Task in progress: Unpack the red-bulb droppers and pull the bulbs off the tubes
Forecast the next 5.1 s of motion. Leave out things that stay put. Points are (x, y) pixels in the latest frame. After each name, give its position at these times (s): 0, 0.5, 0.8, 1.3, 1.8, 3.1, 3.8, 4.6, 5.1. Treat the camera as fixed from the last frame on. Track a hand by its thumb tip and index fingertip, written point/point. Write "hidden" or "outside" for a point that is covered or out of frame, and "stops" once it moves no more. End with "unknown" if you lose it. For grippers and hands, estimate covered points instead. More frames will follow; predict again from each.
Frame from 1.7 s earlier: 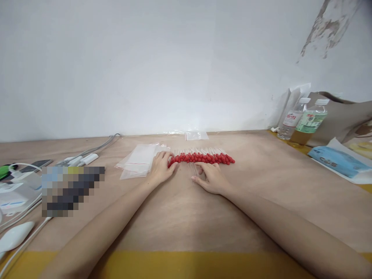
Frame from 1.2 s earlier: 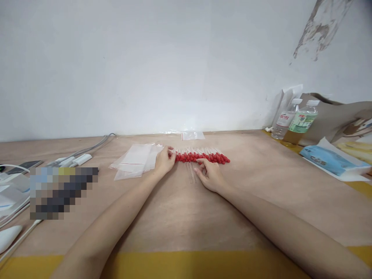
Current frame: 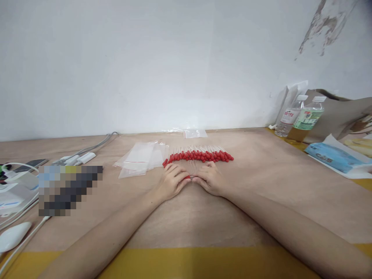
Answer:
clear dropper with red bulb: hidden hidden hidden hidden hidden hidden (169, 151) (179, 157) (188, 163)
left hand: (189, 180)/(190, 177) (189, 179)/(185, 185) (187, 178)/(185, 189) (187, 180)/(191, 177) (186, 181)/(189, 181) (172, 161)/(169, 159) (165, 153)/(165, 154) (177, 161)/(175, 158) (180, 166)/(182, 161)
right hand: (194, 179)/(193, 180) (195, 180)/(195, 179) (197, 181)/(194, 181) (195, 181)/(189, 179) (200, 179)/(192, 178) (192, 174)/(193, 168) (198, 168)/(197, 169) (201, 163)/(203, 151) (198, 166)/(196, 161)

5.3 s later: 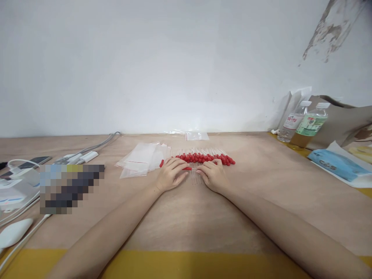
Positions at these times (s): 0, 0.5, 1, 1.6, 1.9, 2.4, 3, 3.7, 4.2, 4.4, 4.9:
clear dropper with red bulb: (190, 169) (192, 173) (190, 172) (166, 158) (157, 154) (159, 155) hidden hidden hidden hidden hidden
clear dropper with red bulb: hidden hidden hidden hidden hidden hidden (172, 156) (187, 175) (190, 177) stops
left hand: (186, 172)/(190, 166) (189, 174)/(188, 175) (190, 175)/(191, 170) (170, 157)/(172, 163) (161, 151)/(160, 149) (164, 153)/(161, 157) (173, 157)/(169, 156) (188, 177)/(185, 175) (189, 178)/(189, 176) (190, 178)/(188, 179) (187, 174)/(185, 186)
right hand: (198, 170)/(198, 171) (196, 174)/(195, 175) (197, 172)/(196, 174) (204, 167)/(199, 164) (203, 169)/(199, 169) (192, 179)/(192, 171) (201, 166)/(202, 173) (195, 175)/(192, 170) (193, 180)/(192, 178) (194, 179)/(194, 180) (199, 179)/(193, 181)

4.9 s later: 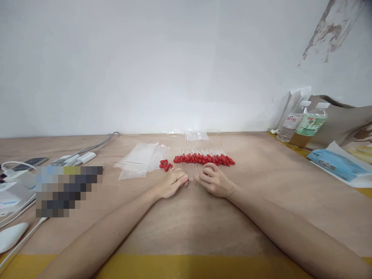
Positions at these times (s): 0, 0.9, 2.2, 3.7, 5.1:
clear dropper with red bulb: hidden hidden (177, 158) (193, 177) (168, 165)
left hand: (187, 176)/(185, 187) (184, 177)/(187, 177) (176, 160)/(172, 159) (193, 180)/(193, 177) (168, 166)/(171, 166)
right hand: (199, 180)/(194, 182) (203, 178)/(196, 177) (201, 168)/(202, 169) (198, 178)/(197, 178) (207, 170)/(204, 167)

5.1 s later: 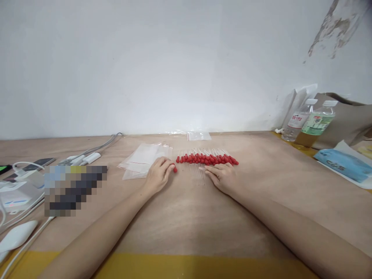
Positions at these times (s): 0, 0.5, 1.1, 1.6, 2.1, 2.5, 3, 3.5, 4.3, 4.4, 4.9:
clear dropper with red bulb: (170, 165) (159, 158) hidden hidden hidden hidden hidden hidden hidden hidden hidden
clear dropper with red bulb: hidden (178, 158) (178, 158) (176, 153) (188, 175) (193, 178) (195, 177) (195, 179) (163, 156) (160, 153) (162, 155)
left hand: (171, 166)/(174, 167) (161, 158)/(161, 153) (176, 157)/(172, 159) (177, 152)/(174, 156) (187, 177)/(185, 176) (189, 179)/(188, 180) (194, 179)/(196, 175) (193, 181)/(192, 182) (163, 156)/(166, 156) (160, 154)/(162, 152) (166, 154)/(166, 156)
right hand: (210, 171)/(206, 168) (209, 171)/(207, 173) (205, 171)/(204, 170) (209, 166)/(210, 174) (204, 173)/(201, 162) (198, 180)/(193, 170) (200, 180)/(194, 175) (204, 180)/(194, 177) (210, 170)/(205, 165) (213, 169)/(206, 163) (212, 171)/(210, 171)

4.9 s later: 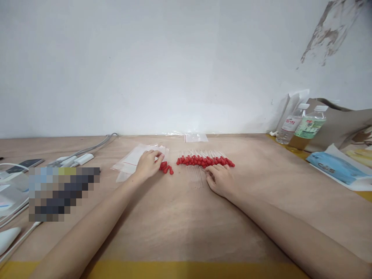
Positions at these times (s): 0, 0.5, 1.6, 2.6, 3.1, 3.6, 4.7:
clear dropper with red bulb: (179, 160) (183, 158) (192, 179) (193, 185) (164, 172) (156, 157) hidden
left hand: (163, 156)/(162, 157) (191, 162)/(187, 158) (187, 183)/(191, 175) (190, 186)/(190, 189) (168, 172)/(171, 175) (156, 159)/(155, 150) (182, 155)/(184, 152)
right hand: (209, 173)/(206, 173) (198, 182)/(200, 174) (199, 182)/(195, 178) (200, 187)/(195, 189) (207, 174)/(203, 171) (206, 172)/(204, 173) (206, 168)/(204, 168)

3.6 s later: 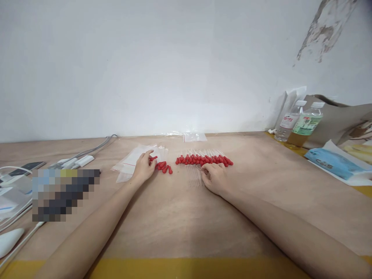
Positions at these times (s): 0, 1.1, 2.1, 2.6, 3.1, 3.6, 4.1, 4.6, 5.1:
clear dropper with red bulb: hidden (179, 152) (187, 180) (191, 182) (192, 185) (191, 189) (152, 157) (152, 154) hidden
left hand: (155, 159)/(154, 151) (181, 155)/(182, 152) (185, 183)/(188, 171) (191, 184)/(191, 181) (190, 186)/(189, 188) (187, 189)/(187, 195) (154, 157)/(154, 161) (157, 153)/(154, 153) (183, 162)/(182, 161)
right hand: (204, 171)/(202, 172) (204, 167)/(202, 167) (196, 183)/(190, 177) (195, 185)/(190, 180) (197, 189)/(192, 187) (199, 190)/(192, 188) (203, 173)/(197, 166) (195, 173)/(194, 175) (203, 169)/(205, 172)

